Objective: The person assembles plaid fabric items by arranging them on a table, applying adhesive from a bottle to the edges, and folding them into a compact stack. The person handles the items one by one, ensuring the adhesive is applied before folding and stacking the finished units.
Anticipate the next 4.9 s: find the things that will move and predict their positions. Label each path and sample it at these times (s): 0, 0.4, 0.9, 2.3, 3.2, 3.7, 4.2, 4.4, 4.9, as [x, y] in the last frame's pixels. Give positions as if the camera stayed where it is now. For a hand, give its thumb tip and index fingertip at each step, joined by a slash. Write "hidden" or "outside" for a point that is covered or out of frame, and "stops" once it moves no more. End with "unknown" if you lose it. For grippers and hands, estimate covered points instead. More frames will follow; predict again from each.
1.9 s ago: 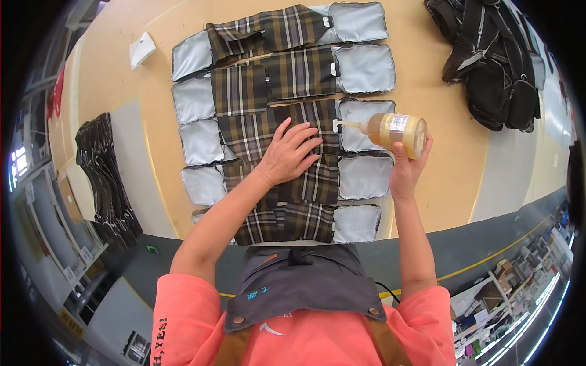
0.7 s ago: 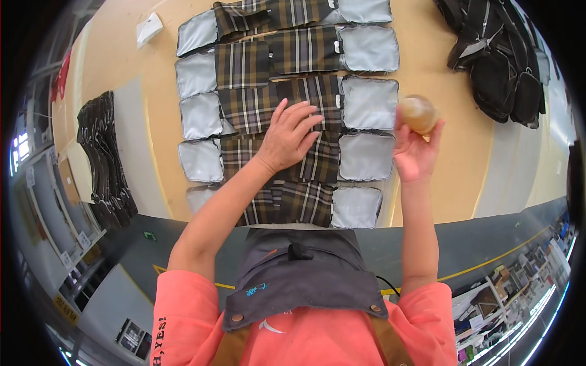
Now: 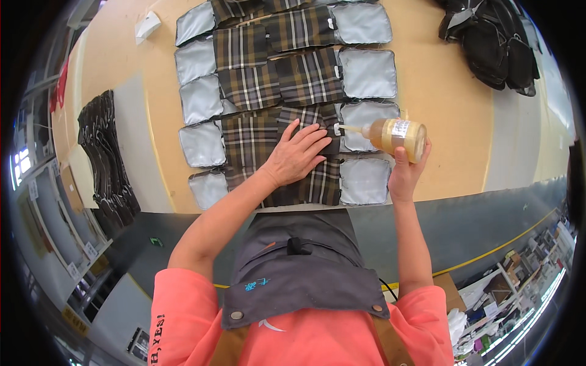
amber glue bottle: [396, 137] [392, 143] [392, 144] [380, 202] [399, 168] [269, 179] [266, 186] [262, 186] [274, 177]
left hand: [321, 158]/[329, 140] [319, 159]/[326, 140] [316, 158]/[325, 139] [312, 202]/[325, 188] [259, 200]/[243, 182] [293, 209]/[275, 185] stops
right hand: [400, 147]/[416, 131] [395, 151]/[412, 131] [397, 152]/[413, 135] [381, 213]/[402, 192] [423, 182]/[403, 153] [269, 192]/[287, 155] [263, 199]/[281, 162] [258, 201]/[277, 162] [281, 175]/[283, 159]

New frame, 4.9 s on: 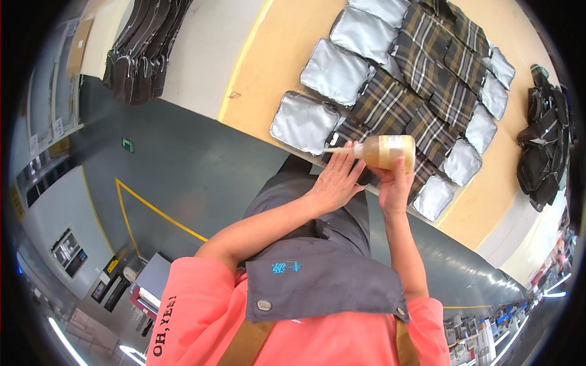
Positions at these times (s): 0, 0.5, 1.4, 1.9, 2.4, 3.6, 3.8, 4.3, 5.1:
amber glue bottle: [385, 152] [460, 113] [420, 105] [419, 107] [461, 87] [450, 66] [449, 69] [456, 62] [460, 36]
left hand: [361, 189]/[365, 157] [398, 137]/[390, 99] [399, 146]/[392, 115] [399, 146]/[393, 117] [413, 140]/[408, 102] [428, 117]/[418, 82] [428, 118]/[418, 83] [434, 116]/[424, 80] [441, 75]/[427, 41]
right hand: [403, 156]/[397, 142] [482, 126]/[465, 104] [416, 116]/[438, 96] [406, 124]/[440, 97] [484, 98]/[458, 76] [451, 71]/[464, 61] [452, 74]/[463, 64] [482, 70]/[458, 54] [466, 38]/[472, 37]

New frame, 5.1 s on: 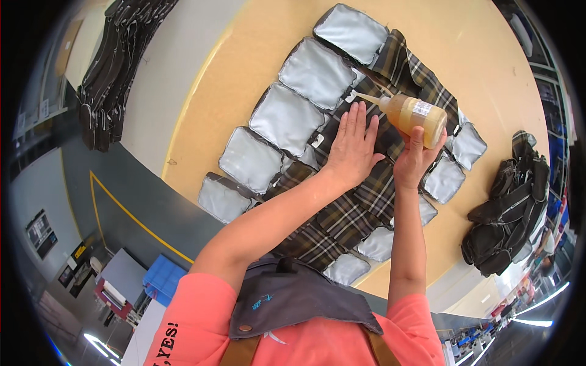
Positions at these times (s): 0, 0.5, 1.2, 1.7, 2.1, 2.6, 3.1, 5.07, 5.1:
amber glue bottle: [416, 118] [415, 118] [465, 116] [471, 102] [459, 90] [444, 77] [476, 115] [431, 261] [431, 261]
plaid zippered fabric panel: [419, 78] [419, 78] [419, 78] [423, 88] [419, 91] stops
left hand: [382, 157]/[374, 117] [382, 162]/[375, 123] [403, 149]/[396, 105] [414, 111]/[404, 72] [415, 114]/[404, 74] [415, 113]/[404, 74] [410, 113]/[404, 75] [372, 134]/[383, 121] [372, 133]/[383, 121]
right hand: [419, 127]/[435, 116] [420, 127]/[435, 114] [480, 137]/[461, 108] [486, 119]/[478, 101] unknown

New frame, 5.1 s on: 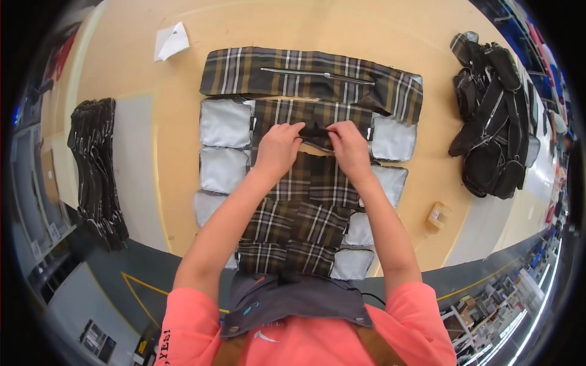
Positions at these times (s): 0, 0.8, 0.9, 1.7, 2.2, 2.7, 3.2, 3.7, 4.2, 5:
left hand: [299, 140]/[301, 124] [273, 171]/[262, 153] [300, 191]/[295, 173] [190, 167]/[179, 157] [281, 225]/[283, 218] [199, 207]/[192, 200] [272, 257]/[274, 250] [205, 239]/[205, 232] [244, 249]/[227, 231] [254, 181]/[242, 156]
right hand: [333, 133]/[334, 127] [351, 174]/[361, 165] [320, 188]/[329, 179] [406, 186]/[411, 181] [309, 227]/[310, 220] [392, 229]/[399, 225] [299, 258]/[303, 256] [374, 251]/[376, 249] [323, 252]/[343, 239] [353, 172]/[372, 154]

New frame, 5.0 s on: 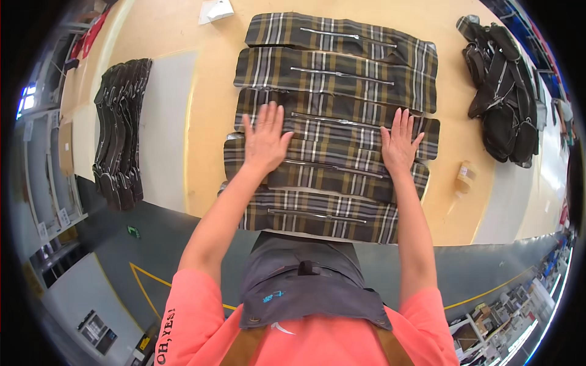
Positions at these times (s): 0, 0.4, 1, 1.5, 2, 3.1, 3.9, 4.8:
plaid zippered fabric panel: [346, 38] [346, 38] [346, 38] [345, 41] [345, 80] [337, 157] [322, 218] [311, 241]
plaid zippered fabric panel: [340, 78] [340, 78] [340, 78] [340, 78] [345, 106] hidden hidden hidden
left hand: [289, 132]/[280, 105] [301, 83]/[287, 58] [285, 40]/[271, 24] [259, 35]/[241, 36] [248, 68]/[237, 69] [230, 131]/[229, 127] [233, 199]/[229, 191] [373, 246]/[385, 230]
right hand: [384, 129]/[401, 111] [377, 90]/[394, 68] [402, 58]/[403, 42] [426, 56]/[434, 59] [435, 94]/[437, 97] [444, 163]/[440, 160] [408, 219]/[410, 212] [410, 240]/[428, 194]

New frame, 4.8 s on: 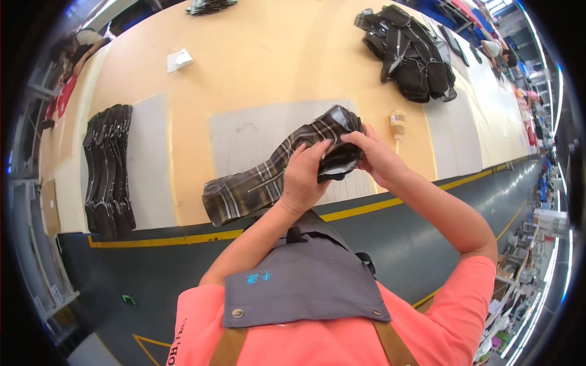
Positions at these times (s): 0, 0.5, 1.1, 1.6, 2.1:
plaid zippered fabric panel: [279, 172] [230, 156] [141, 7] [333, 24] [220, 71]
left hand: [331, 174]/[325, 141] [254, 138]/[214, 100] [255, 152]/[188, 136] [264, 157]/[194, 137] [210, 189]/[185, 177]
right hand: [345, 140]/[352, 122] [261, 105]/[233, 79] unknown

